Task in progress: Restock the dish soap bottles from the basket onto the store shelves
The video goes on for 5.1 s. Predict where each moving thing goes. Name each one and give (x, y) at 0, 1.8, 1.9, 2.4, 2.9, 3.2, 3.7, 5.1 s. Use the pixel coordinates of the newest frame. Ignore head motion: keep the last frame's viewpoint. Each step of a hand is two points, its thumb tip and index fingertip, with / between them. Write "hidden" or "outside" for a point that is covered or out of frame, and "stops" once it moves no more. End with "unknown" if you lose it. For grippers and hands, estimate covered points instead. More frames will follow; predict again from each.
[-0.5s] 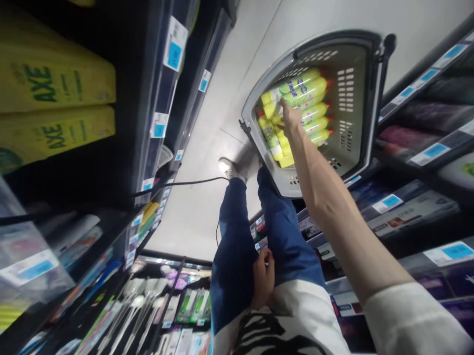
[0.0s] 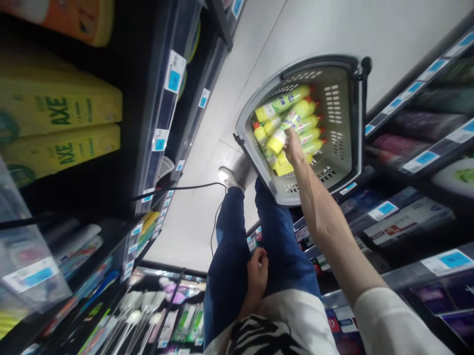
yellow dish soap bottle with red cap: (291, 124) (178, 188) (177, 192) (173, 196) (187, 187) (186, 196) (196, 196) (187, 203)
left hand: (265, 255)/(267, 258) (210, 195)/(190, 182) unknown
right hand: (286, 130)/(282, 132) (188, 196)/(181, 190) (186, 194)/(179, 191) (182, 196)/(172, 196) (173, 203)/(178, 190) (173, 206)/(177, 192) (177, 205)/(182, 188) (180, 204)/(178, 193)

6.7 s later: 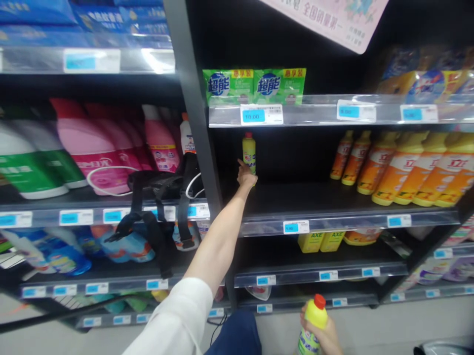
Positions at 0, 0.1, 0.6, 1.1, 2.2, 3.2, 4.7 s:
yellow dish soap bottle with red cap: (313, 327) (311, 328) (317, 331) (319, 342) (318, 348) stops
left hand: (260, 177)/(239, 158) (259, 175)/(236, 159) (303, 338)/(306, 302) outside outside outside outside
right hand: (300, 316)/(303, 309) (302, 316)/(306, 308) (307, 313)/(314, 305) (318, 309)/(324, 310) (310, 314)/(317, 322) (305, 317)/(314, 325) (309, 317)/(316, 318)

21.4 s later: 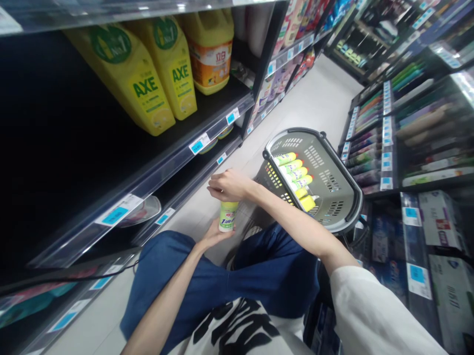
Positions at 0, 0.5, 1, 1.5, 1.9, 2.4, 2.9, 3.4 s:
right hand: (209, 188)/(217, 192) (209, 189)/(217, 193) (213, 182)/(222, 187) (214, 180)/(223, 185) (214, 180)/(222, 184) (215, 190)/(223, 185) stops

